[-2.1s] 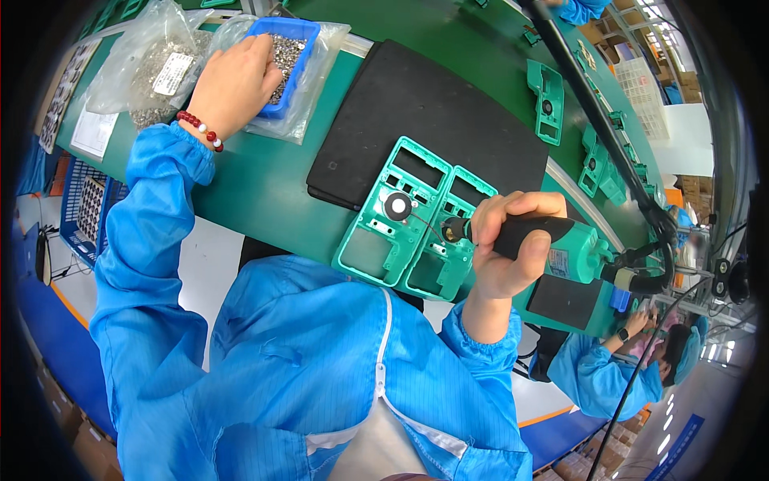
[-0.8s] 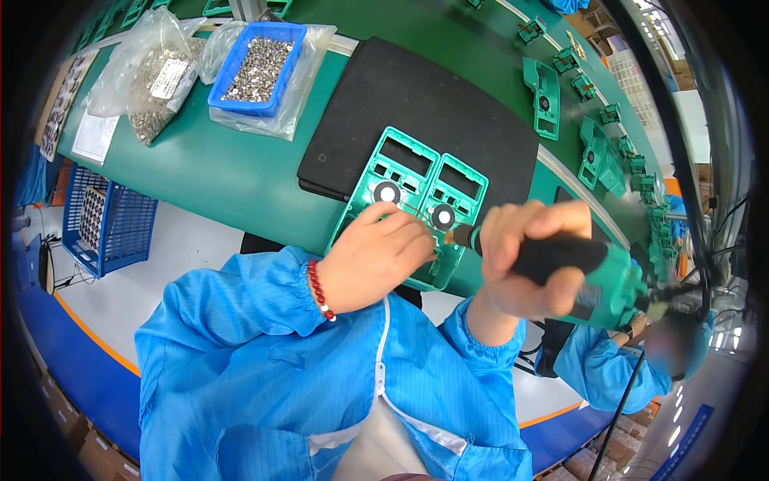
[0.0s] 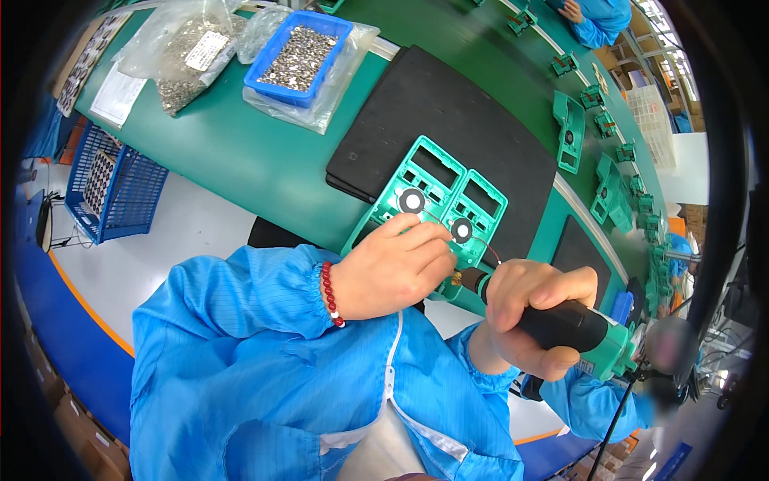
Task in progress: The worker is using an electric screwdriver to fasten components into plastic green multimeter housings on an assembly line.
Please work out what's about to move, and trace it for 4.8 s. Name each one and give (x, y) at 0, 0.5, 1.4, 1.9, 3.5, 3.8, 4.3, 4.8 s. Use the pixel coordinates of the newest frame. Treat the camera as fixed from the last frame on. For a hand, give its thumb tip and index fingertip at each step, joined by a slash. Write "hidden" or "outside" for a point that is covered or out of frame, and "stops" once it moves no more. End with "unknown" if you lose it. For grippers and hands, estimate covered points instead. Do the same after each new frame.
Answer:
green and black electric screwdriver: (574, 329) (590, 318) (571, 273) (569, 271) (594, 337) (600, 326) (582, 253) (580, 244)
left hand: (435, 276)/(443, 260) (425, 181)/(439, 156) (348, 93)/(340, 90) (447, 262)/(458, 251) (455, 280)/(467, 269) (457, 288)/(471, 271) (450, 287)/(465, 244) (448, 282)/(465, 244)
right hand: (564, 395)/(552, 297) (589, 325)/(564, 270) (574, 274)/(547, 238) (562, 278)/(535, 238) (590, 392)/(573, 302) (594, 379)/(574, 291) (571, 241)/(557, 214) (564, 234)/(547, 211)

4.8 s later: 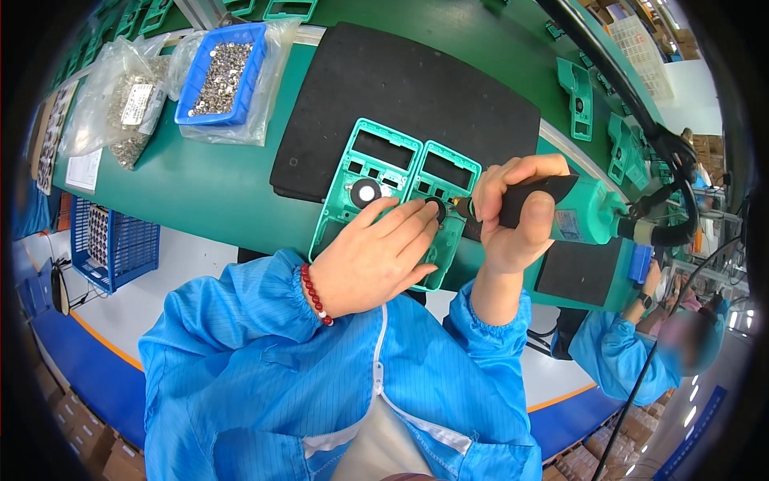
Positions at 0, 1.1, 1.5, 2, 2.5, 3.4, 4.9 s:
green and black electric screwdriver: (562, 208) (556, 211) (645, 221) (592, 170) (577, 183) (572, 181) hidden
pair of green multimeter housings: (398, 202) (398, 202) (401, 210) (417, 205) (460, 8) (489, 28) (489, 28)
left hand: (425, 267)/(434, 222) (423, 262)/(435, 225) (389, 296)/(414, 264) (389, 292)/(390, 269) (458, 45)/(451, 34) (344, 8)/outside outside
right hand: (535, 201)/(515, 171) (550, 213)/(518, 175) (634, 200)/(635, 161) (559, 146)/(586, 142) (552, 155)/(575, 157) (545, 160)/(564, 151) (600, 153)/(598, 160)

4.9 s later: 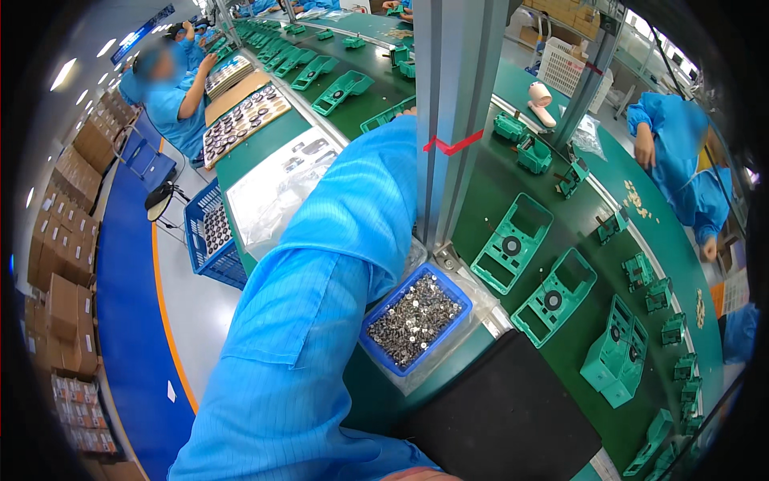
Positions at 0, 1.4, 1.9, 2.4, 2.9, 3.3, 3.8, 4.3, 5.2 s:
pair of green multimeter housings: (390, 117) (423, 412) (459, 467) (459, 465) (452, 455) (450, 475) stops
left hand: (419, 139)/(413, 127) (328, 413)/(357, 427) (418, 479)/outside outside outside (430, 371)/(455, 369) (412, 284)/(415, 276) (409, 300)/(416, 296) (454, 292)/(460, 272)

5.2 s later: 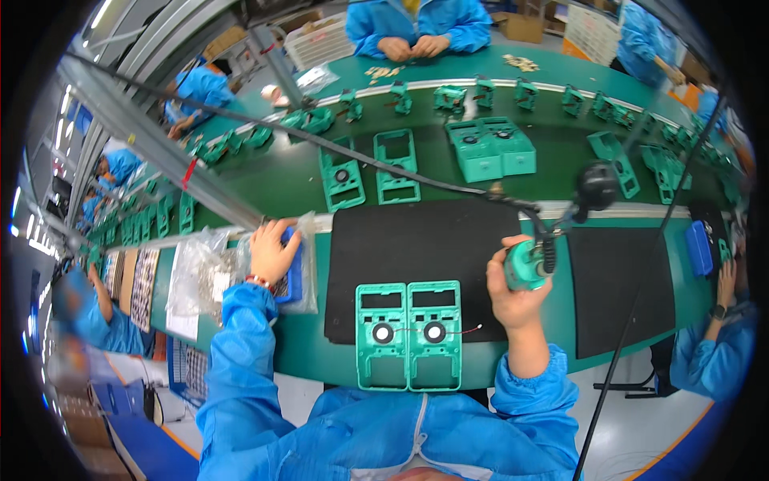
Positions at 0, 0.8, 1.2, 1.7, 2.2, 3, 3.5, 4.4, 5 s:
green and black electric screwdriver: (525, 266) (521, 263) (524, 260) (534, 261) (475, 318) (413, 389) (411, 342) (385, 336) (398, 329)
small blue tray of screws: (280, 265) (290, 291) stops
left hand: (298, 236)/(294, 224) (295, 264)/(290, 251) (301, 299)/(300, 293) (303, 292)/(298, 293) (379, 344)/(368, 336) (418, 371)/(406, 361) (298, 295)/(294, 284) (302, 289)/(294, 290) (378, 362)/(376, 349)
right hand: (483, 264)/(509, 242) (480, 261)/(507, 240) (484, 259)/(505, 241) (503, 284)/(524, 223) (436, 340)/(455, 269) (377, 395)/(401, 350) (376, 344)/(394, 309) (355, 343)/(373, 318) (360, 340)/(376, 316)

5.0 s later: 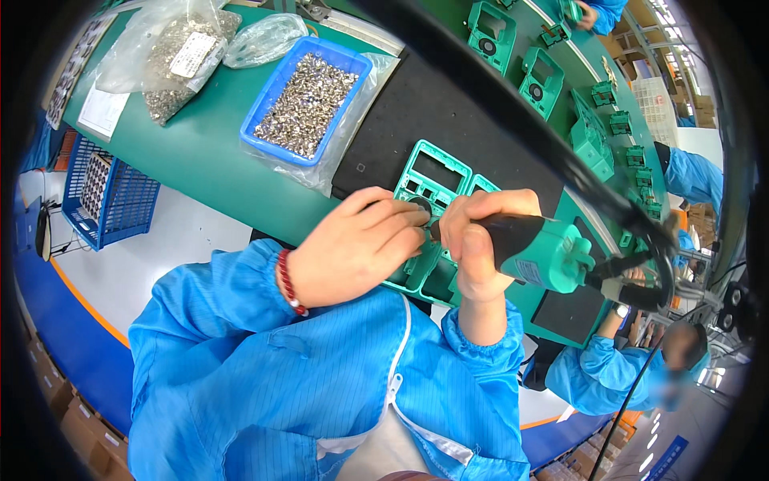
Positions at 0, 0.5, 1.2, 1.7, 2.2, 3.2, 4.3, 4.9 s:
green and black electric screwdriver: (529, 247) (576, 341) (566, 350) (565, 236) (548, 228) (585, 250) (582, 298) (525, 211)
left hand: (404, 251)/(412, 234) (416, 265)/(418, 246) (414, 270)/(418, 252) (308, 108)/(309, 100) (326, 103)/(330, 95) (409, 248)/(429, 238) (366, 184)/(399, 146) (306, 102)/(315, 94)
right hand: (461, 232)/(479, 206) (540, 359)/(542, 292) (514, 363)/(527, 295) (522, 208)/(535, 187) (495, 200)/(515, 183) (555, 267)/(575, 186) (537, 278)/(537, 229) (450, 187)/(470, 167)

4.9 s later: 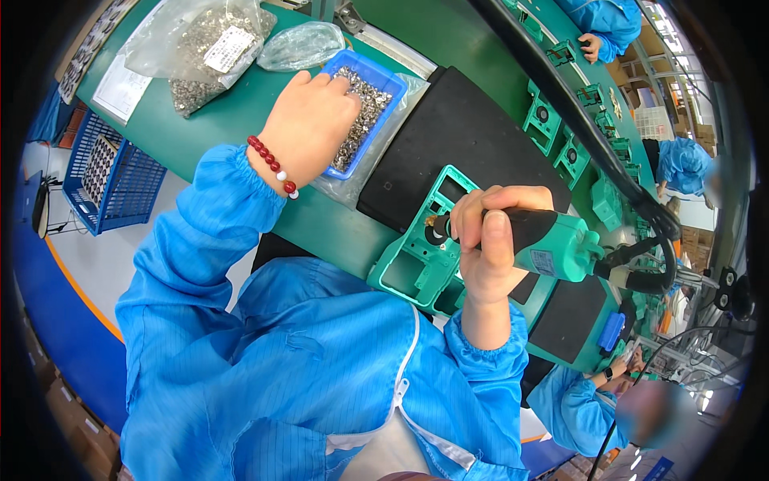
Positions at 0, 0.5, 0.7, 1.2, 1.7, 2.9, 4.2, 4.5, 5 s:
green and black electric screwdriver: (541, 240) (530, 233) (526, 227) (547, 260) (580, 336) (605, 334) (566, 307) (563, 299) (594, 361)
left hand: (337, 115)/(347, 108) (376, 142)/(383, 132) (376, 164)/(382, 155) (426, 274)/(436, 259) (445, 277)/(448, 262) (321, 127)/(328, 98) (450, 298)/(460, 284) (450, 295)/(459, 284) (458, 299)/(466, 287)
right hand: (480, 216)/(496, 199) (457, 208)/(470, 199) (445, 214)/(457, 201) (502, 243)/(514, 206) (552, 330)/(552, 288) (583, 311)/(591, 285) (535, 282)/(544, 273) (514, 273)/(534, 265) (578, 357)/(577, 319)

